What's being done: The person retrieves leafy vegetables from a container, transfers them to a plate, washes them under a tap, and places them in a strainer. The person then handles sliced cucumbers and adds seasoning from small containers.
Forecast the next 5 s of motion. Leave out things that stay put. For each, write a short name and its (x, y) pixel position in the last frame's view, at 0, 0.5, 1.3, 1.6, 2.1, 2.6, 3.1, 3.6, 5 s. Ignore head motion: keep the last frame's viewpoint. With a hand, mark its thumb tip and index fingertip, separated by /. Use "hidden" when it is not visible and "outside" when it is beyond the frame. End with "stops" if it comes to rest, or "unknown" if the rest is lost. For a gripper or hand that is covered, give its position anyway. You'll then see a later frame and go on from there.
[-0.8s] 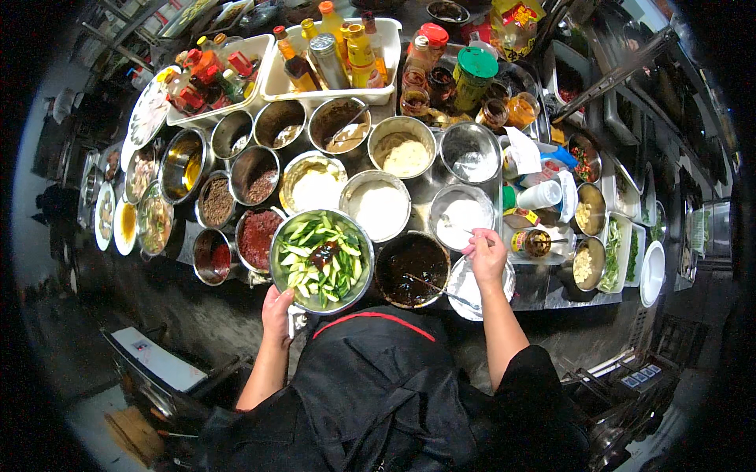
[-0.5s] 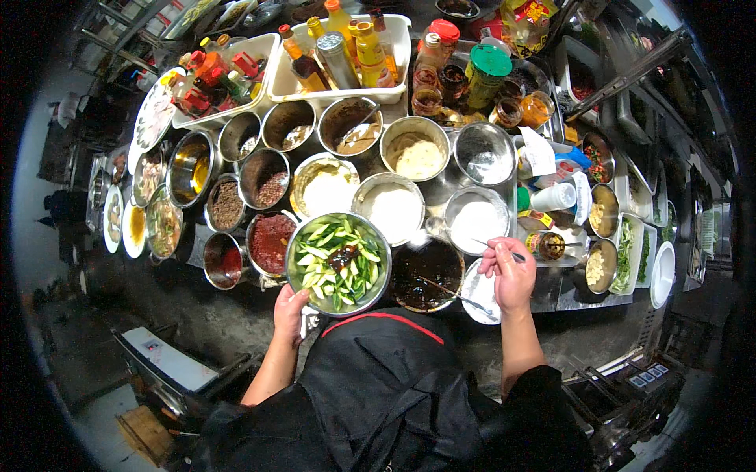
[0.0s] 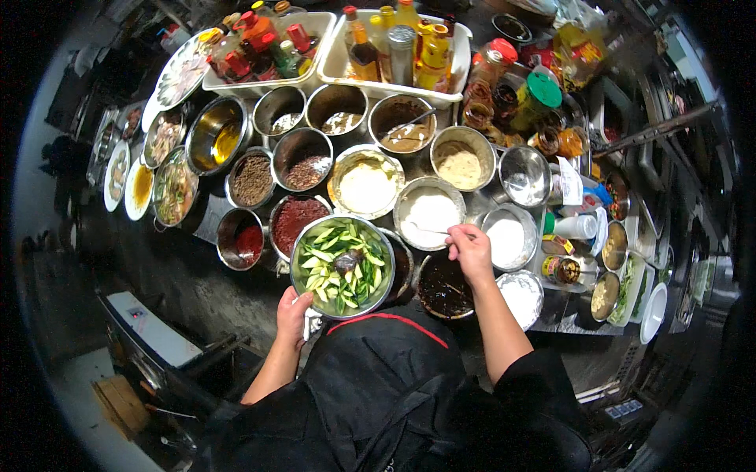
steel bowl of sliced cucumbers: (343, 267) (335, 263) (333, 245) (331, 248) (333, 254) (285, 242) (234, 212) (242, 210) (222, 184)
small metal spoon: (430, 230) (367, 182) (465, 167) (450, 155) (407, 139) (419, 143) (395, 123) hidden hidden
clear glass bottle of yellow oil: (294, 59) (294, 59) (294, 59) (294, 59) (294, 59) (294, 59) (294, 59) (294, 59) (215, 145)
white cloth: (312, 322) (305, 319) (304, 306) (304, 308) (307, 316) (254, 300) (210, 268) (216, 269) (217, 243)
left hand: (310, 293)/(310, 288) (304, 290)/(304, 286) (300, 274)/(303, 265) (300, 277)/(303, 265) (301, 286)/(304, 274) (251, 270)/(256, 258) (207, 242)/(213, 233) (215, 241)/(219, 236) (211, 213)/(213, 217)
right hand: (454, 229)/(449, 231) (384, 194)/(382, 188) (495, 179)/(488, 177) (480, 164)/(473, 159) (423, 132)/(418, 134) (444, 138)/(441, 142) (407, 93)/(425, 89) (330, 79)/(339, 75) (221, 156)/(219, 149)

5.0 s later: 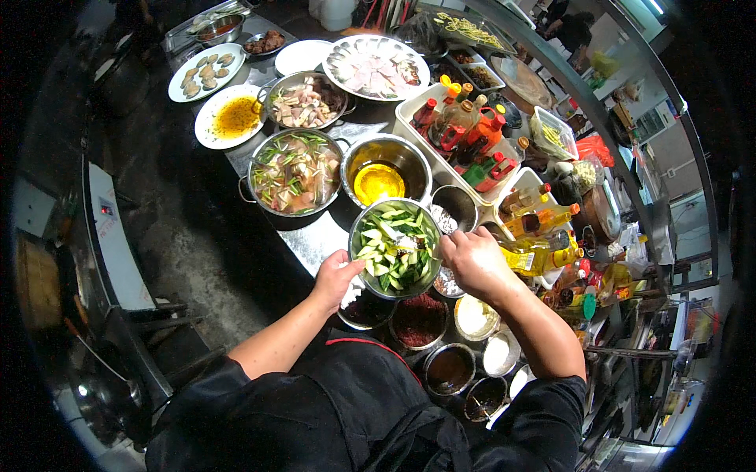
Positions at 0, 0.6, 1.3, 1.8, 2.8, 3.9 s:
steel bowl of sliced cucumbers: (396, 248) (416, 263) (419, 263) (381, 262) (371, 257) (377, 263)
clear glass bottle of yellow oil: (455, 244) (470, 260) (512, 233) (489, 188) (492, 182) (492, 182)
green glass bottle with red cap: (478, 171) (478, 171) (478, 171) (478, 171) (552, 205) (467, 351)
white cloth: (352, 291) (364, 298) (368, 296) (332, 310) (322, 304) (330, 300)
left hand: (363, 262)/(360, 264) (379, 271)/(376, 271) (383, 270)/(381, 270) (341, 281)/(342, 275) (333, 272)/(336, 266) (343, 274)/(340, 275)
right hand: (452, 257)/(453, 249) (486, 265)/(486, 257) (527, 221)/(533, 204) (492, 181)/(498, 176) (613, 202)/(616, 201) (411, 289)/(405, 288)

